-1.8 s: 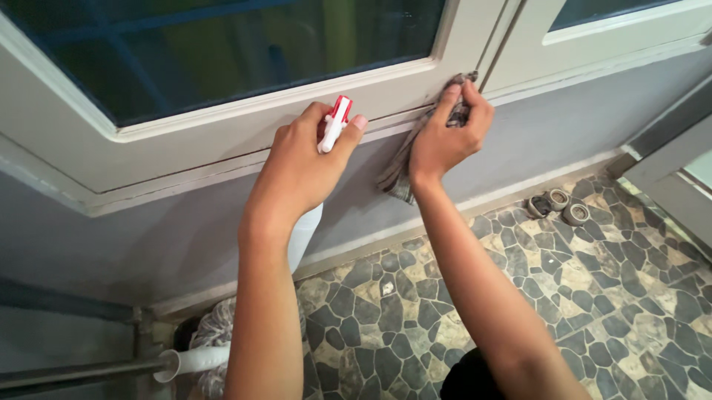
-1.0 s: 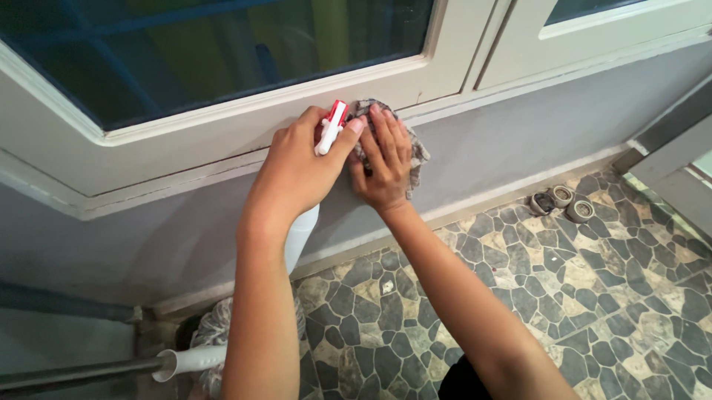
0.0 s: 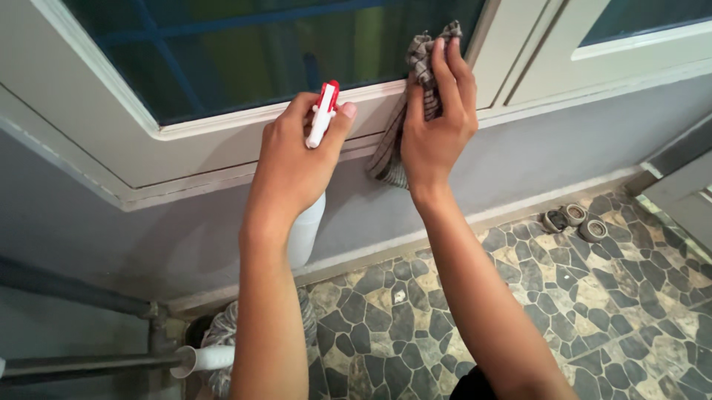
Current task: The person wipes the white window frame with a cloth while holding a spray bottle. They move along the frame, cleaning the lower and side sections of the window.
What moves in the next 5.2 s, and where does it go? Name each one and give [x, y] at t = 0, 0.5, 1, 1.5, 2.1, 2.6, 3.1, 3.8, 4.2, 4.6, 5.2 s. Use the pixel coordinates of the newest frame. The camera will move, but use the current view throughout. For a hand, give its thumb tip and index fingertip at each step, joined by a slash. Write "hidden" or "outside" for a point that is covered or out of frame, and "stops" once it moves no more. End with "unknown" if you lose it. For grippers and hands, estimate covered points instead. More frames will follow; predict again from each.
white spray bottle with red nozzle: [315, 139] [279, 135] [283, 134] [265, 131] [208, 144] [196, 133] [195, 184] [209, 214] [189, 219] [195, 217] [199, 207]
gray checkered cloth: [416, 106] [372, 114] [418, 120] [353, 136] [344, 129] [343, 143] [303, 143] [283, 135] [232, 144] [238, 138] [224, 141]
left hand: [350, 106]/[333, 115] [316, 98]/[304, 102] [320, 101]/[307, 114] [299, 94]/[290, 105] [244, 98]/[250, 127] [232, 99]/[228, 115] [208, 138]/[195, 147] [214, 181]/[190, 172] [197, 185]/[173, 177] [204, 185]/[183, 177] [207, 174]/[182, 166]
right hand: [416, 77]/[438, 39] [341, 122]/[332, 83] [425, 109]/[434, 79] [310, 141]/[309, 106] [334, 125]/[320, 96] [326, 132]/[322, 116] [262, 144]/[256, 130] [259, 124]/[252, 107] [187, 152]/[160, 128] [229, 118]/[213, 95] [219, 151]/[175, 125]

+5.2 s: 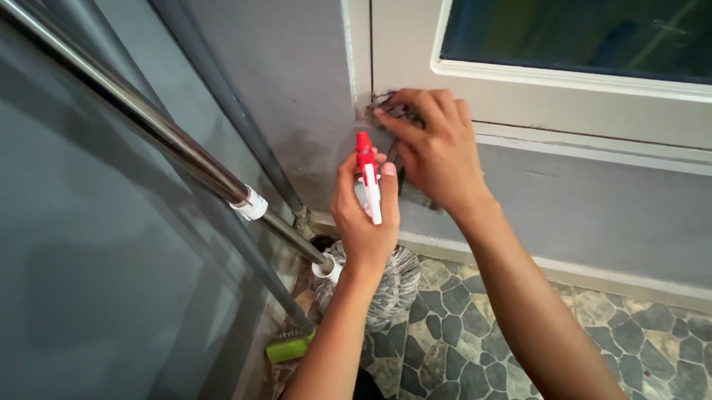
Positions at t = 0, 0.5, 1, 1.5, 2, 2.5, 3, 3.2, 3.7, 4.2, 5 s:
white spray bottle with red nozzle: [373, 193] [374, 192] [350, 143] [318, 133] [341, 136] [317, 137] [356, 139] [363, 142] [414, 177] [518, 211] [653, 183]
gray checkered cloth: [412, 139] [424, 111] [428, 102] [409, 55] [463, 84] [474, 126] [482, 132] [523, 143] [546, 168] [657, 182] [706, 210]
left hand: [390, 168]/[372, 152] [390, 166]/[372, 151] [381, 94]/[363, 80] [342, 78]/[324, 73] [367, 76]/[346, 73] [338, 77]/[315, 69] [380, 82]/[362, 78] [391, 86]/[372, 80] [457, 130]/[437, 121] [577, 179]/[550, 161] outside
right hand: [402, 146]/[379, 113] [433, 109]/[431, 65] [428, 98]/[449, 61] [431, 53]/outside [436, 83]/[410, 46] [439, 124]/[407, 95] [443, 138]/[410, 107] [490, 133]/[464, 105] [531, 157]/[504, 136] [674, 176]/[676, 146] outside

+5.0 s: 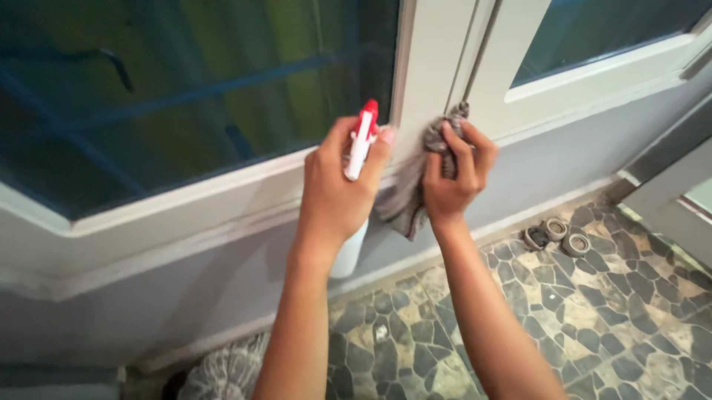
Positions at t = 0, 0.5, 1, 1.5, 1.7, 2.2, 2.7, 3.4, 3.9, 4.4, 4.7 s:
white spray bottle with red nozzle: [354, 171] [348, 182] [369, 187] [359, 178] [358, 176] [364, 176] [356, 168] [357, 171] [366, 177] [355, 165] [356, 168]
gray checkered cloth: [426, 167] [446, 149] [453, 124] [443, 121] [418, 124] [418, 117] [419, 125] [439, 105] [430, 98] [430, 107] [439, 104]
left hand: [393, 132]/[379, 130] [391, 145]/[385, 139] [409, 147]/[400, 134] [398, 134]/[392, 130] [395, 131]/[388, 128] [402, 133]/[393, 127] [395, 124]/[386, 119] [398, 127]/[391, 123] [407, 131]/[398, 123] [395, 123]/[389, 120] [394, 125]/[389, 121]
right hand: [437, 141]/[443, 115] [459, 120]/[471, 94] [448, 115]/[460, 80] [450, 110]/[459, 75] [419, 120]/[425, 88] [407, 122]/[420, 85] [406, 124]/[406, 91] [444, 103]/[448, 67] [416, 114]/[423, 75] [428, 117]/[422, 82] [426, 114]/[433, 69]

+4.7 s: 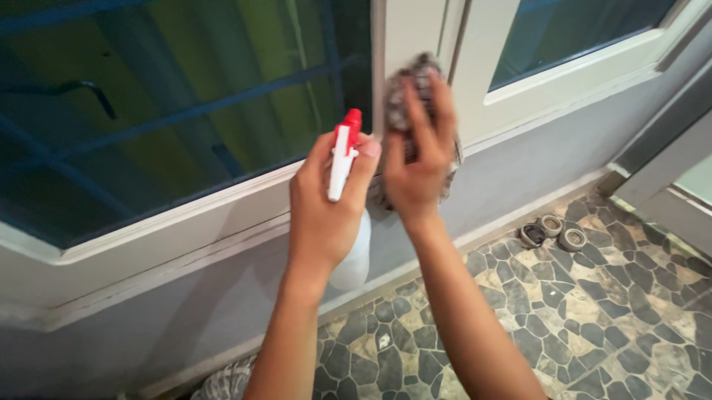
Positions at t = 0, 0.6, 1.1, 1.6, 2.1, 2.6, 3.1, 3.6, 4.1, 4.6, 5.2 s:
white spray bottle with red nozzle: [336, 192] [328, 190] [355, 197] [372, 201] [390, 205] [398, 209] [378, 206] [350, 200] [354, 197] [331, 192] [331, 192]
gray checkered cloth: [414, 122] [413, 117] [446, 130] [435, 144] [451, 153] [475, 150] [484, 115] [429, 122] [411, 157] [389, 160] [408, 157]
left hand: [370, 148]/[366, 142] [363, 144]/[358, 142] [388, 159]/[380, 154] [408, 164]/[397, 160] [426, 169]/[413, 162] [433, 176]/[419, 171] [420, 167]/[411, 164] [388, 157]/[383, 154] [390, 153]/[387, 147] [368, 149]/[366, 150] [368, 144]/[366, 147]
right hand: [402, 132]/[404, 90] [412, 124]/[418, 85] [436, 124]/[453, 95] [432, 142]/[444, 117] [450, 142]/[459, 125] [487, 132]/[490, 124] [469, 103]/[484, 86] [421, 114]/[452, 96] [386, 140]/[407, 122] [390, 136]/[405, 125] [415, 123]/[432, 110]

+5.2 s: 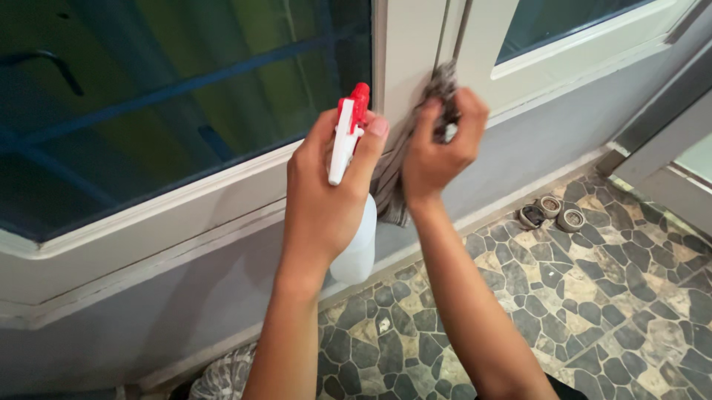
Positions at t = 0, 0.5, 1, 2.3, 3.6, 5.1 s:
white spray bottle with red nozzle: [336, 176] [347, 178] [354, 179] [353, 179] [352, 179] [347, 183]
gray checkered cloth: [417, 139] [424, 126] [430, 118] [397, 138] [409, 152] [408, 142]
left hand: [377, 124]/[374, 127] [389, 129]/[384, 127] [397, 131]/[389, 129] [393, 131]/[385, 125] [389, 135]/[378, 129] [385, 139]/[375, 136]
right hand: [426, 103]/[445, 88] [428, 104]/[448, 86] [422, 109]/[444, 85] [392, 128]/[412, 111] [405, 125]/[426, 112] [410, 113]/[430, 107]

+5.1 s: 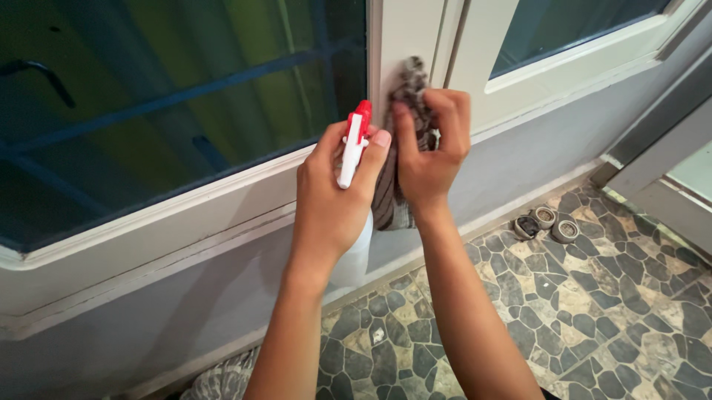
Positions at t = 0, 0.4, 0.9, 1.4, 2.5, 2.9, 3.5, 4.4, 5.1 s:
white spray bottle with red nozzle: [345, 179] [342, 179] [348, 178] [344, 176] [345, 176] [352, 176] [346, 175] [367, 127] [449, 136]
gray checkered cloth: [405, 139] [405, 137] [401, 145] [408, 145] [424, 139] [409, 149] [405, 139] [430, 147] [500, 126]
left hand: [382, 134]/[373, 132] [379, 132]/[373, 130] [385, 132]/[376, 127] [382, 130]/[374, 128] [383, 131]/[376, 129] [388, 133]/[376, 126] [380, 130]/[373, 122] [403, 83]/[393, 92] [477, 96]/[446, 99]
right hand: [407, 109]/[427, 103] [405, 110]/[425, 107] [402, 112]/[419, 111] [414, 109]/[427, 96] [425, 108]/[447, 95] [399, 132]/[410, 98] [382, 130]/[405, 104] [412, 145]/[401, 128] [508, 114]/[519, 88]

